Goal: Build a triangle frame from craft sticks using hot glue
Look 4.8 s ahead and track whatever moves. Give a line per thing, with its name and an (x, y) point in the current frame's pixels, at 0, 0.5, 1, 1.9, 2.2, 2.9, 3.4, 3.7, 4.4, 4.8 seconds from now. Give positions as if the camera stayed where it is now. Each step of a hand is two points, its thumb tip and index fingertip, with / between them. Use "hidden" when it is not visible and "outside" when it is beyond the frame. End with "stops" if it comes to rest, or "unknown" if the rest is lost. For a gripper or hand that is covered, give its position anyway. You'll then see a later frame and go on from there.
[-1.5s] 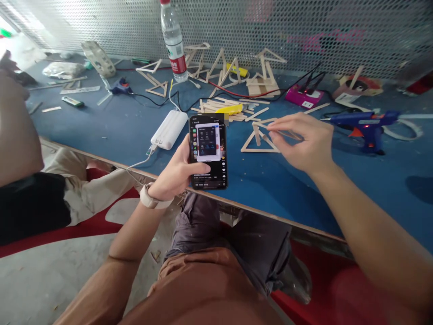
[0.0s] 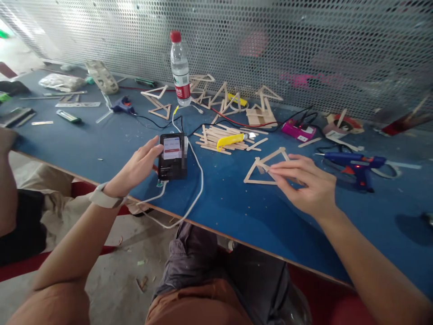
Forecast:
craft stick triangle frame: (276, 162) (277, 162) (275, 162) (280, 169) (284, 180) (283, 197) (290, 188) stops
craft stick triangle frame: (259, 174) (259, 174) (259, 174) (273, 184) (276, 192) (277, 195) (274, 193) stops
left hand: (163, 143)/(163, 139) (163, 142)/(171, 136) (245, 240)/(261, 204) (270, 181)/(268, 184) (271, 187)/(275, 190) (270, 190)/(270, 188) (271, 196)/(266, 188) (198, 156)/(200, 150) (159, 151)/(166, 141) (162, 157)/(168, 145)
right hand: (271, 172)/(268, 175) (272, 173)/(266, 176) (276, 170)/(270, 171) (282, 183)/(291, 164) (274, 187)/(293, 159) (273, 185)/(292, 154) (284, 177)/(282, 173) (283, 177)/(280, 174) stops

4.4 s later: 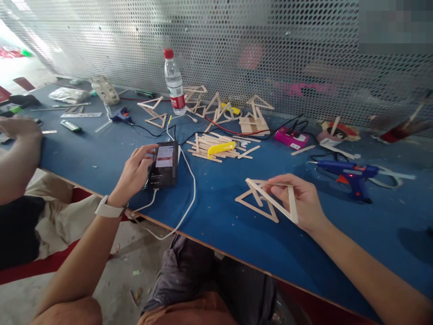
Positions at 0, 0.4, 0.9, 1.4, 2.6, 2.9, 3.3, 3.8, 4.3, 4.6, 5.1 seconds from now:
craft stick triangle frame: (277, 197) (278, 197) (280, 196) (289, 189) (283, 214) (285, 206) (286, 202) stops
craft stick triangle frame: (258, 202) (258, 202) (258, 202) (258, 202) (270, 206) (270, 205) (271, 207) (266, 207) stops
left hand: (150, 159)/(158, 149) (152, 165)/(160, 153) (148, 163)/(158, 148) (253, 208)/(258, 183) (265, 211)/(265, 210) (260, 209)/(264, 207) (266, 211)/(258, 208) (239, 179)/(239, 174) (238, 175)/(237, 175) stops
right hand: (269, 186)/(266, 185) (269, 185)/(266, 185) (271, 185)/(265, 185) (280, 180)/(276, 178) (241, 152)/(237, 153) (241, 150)/(234, 149) (236, 155)/(233, 155) (252, 165)/(248, 165) (250, 173)/(247, 174) (250, 172)/(253, 173) (251, 169)/(248, 172)

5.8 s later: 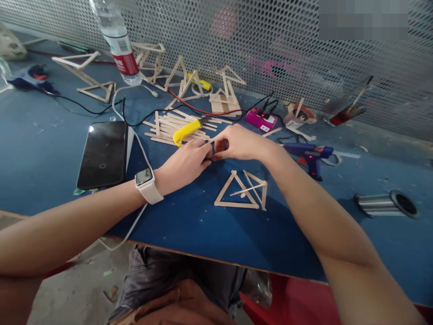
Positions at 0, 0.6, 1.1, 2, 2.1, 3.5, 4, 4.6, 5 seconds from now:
yellow utility knife: (188, 130) (188, 130) (188, 130) (188, 130) (188, 130) (246, 121) (262, 102) (268, 100) (246, 126)
left hand: (206, 160)/(207, 161) (206, 161)/(207, 163) (204, 157)/(205, 162) (211, 149)/(213, 158) (213, 149)/(213, 162) (217, 141)/(223, 152) (216, 128)/(223, 133) (216, 122)/(219, 132) (218, 123)/(220, 132)
right hand: (216, 159)/(218, 157) (220, 162)/(217, 160) (220, 162)/(220, 164) (216, 138)/(220, 139) (215, 140)/(219, 141) (218, 140)/(216, 135) (221, 126)/(227, 122) (236, 127)/(240, 125) (223, 149)/(227, 148)

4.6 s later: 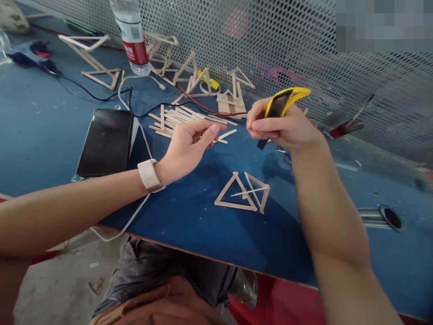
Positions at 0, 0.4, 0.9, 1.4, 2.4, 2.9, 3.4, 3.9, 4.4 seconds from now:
yellow utility knife: (281, 104) (255, 128) (249, 116) (251, 112) (261, 99) (265, 99) (257, 104) (260, 102) (284, 83)
left hand: (227, 121)/(227, 131) (230, 122)/(228, 132) (227, 119)/(219, 140) (229, 122)/(226, 140) (232, 127)/(229, 143) (228, 126)/(228, 140) (233, 130)/(231, 144) (232, 131)/(231, 145) (233, 128)/(226, 148)
right hand: (245, 128)/(249, 126) (229, 149)/(233, 148) (211, 135)/(219, 131) (216, 122)/(220, 121) (224, 102)/(239, 114) (225, 99)/(232, 107) (218, 113)/(231, 120) (225, 108)/(235, 118) (255, 86)/(265, 94)

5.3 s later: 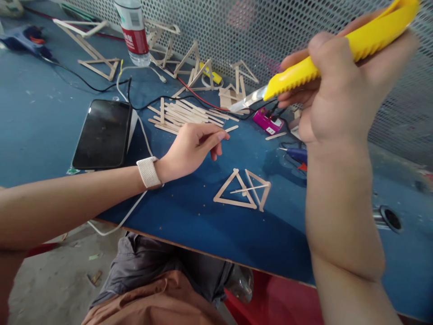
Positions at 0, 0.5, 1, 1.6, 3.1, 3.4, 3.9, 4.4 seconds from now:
yellow utility knife: (335, 52) (343, 52) (305, 72) (269, 91) (284, 156) (288, 158) (298, 154) (305, 154)
thin clear fishing line: (224, 121) (225, 122) hidden hidden (242, 160) (246, 163) (243, 153) (245, 159)
left hand: (227, 132)/(228, 146) (225, 139)/(229, 146) (243, 131)/(234, 145) (245, 134)/(236, 146) (230, 161)/(237, 167) (240, 165)/(236, 175) (250, 149)/(235, 161) (248, 156)/(241, 166)
right hand: (305, 47)/(350, 34) (313, 38)/(360, 26) unknown

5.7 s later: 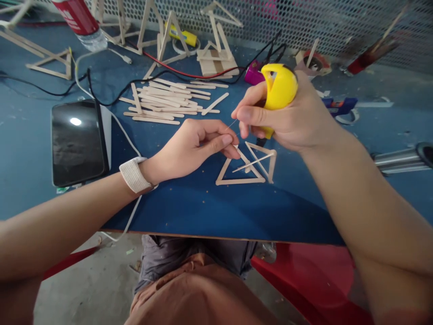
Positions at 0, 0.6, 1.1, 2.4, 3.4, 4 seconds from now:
yellow utility knife: (278, 92) (284, 92) hidden (272, 96) (268, 103) (267, 103)
thin clear fishing line: (233, 126) hidden hidden (236, 92) (232, 99) (231, 98)
left hand: (251, 136)/(237, 146) (229, 102)/(226, 121) (246, 124)/(232, 140) (243, 110)/(239, 146) (239, 123)/(244, 149) (253, 133)/(242, 150)
right hand: (229, 116)/(233, 118) (229, 122)/(234, 105) unknown

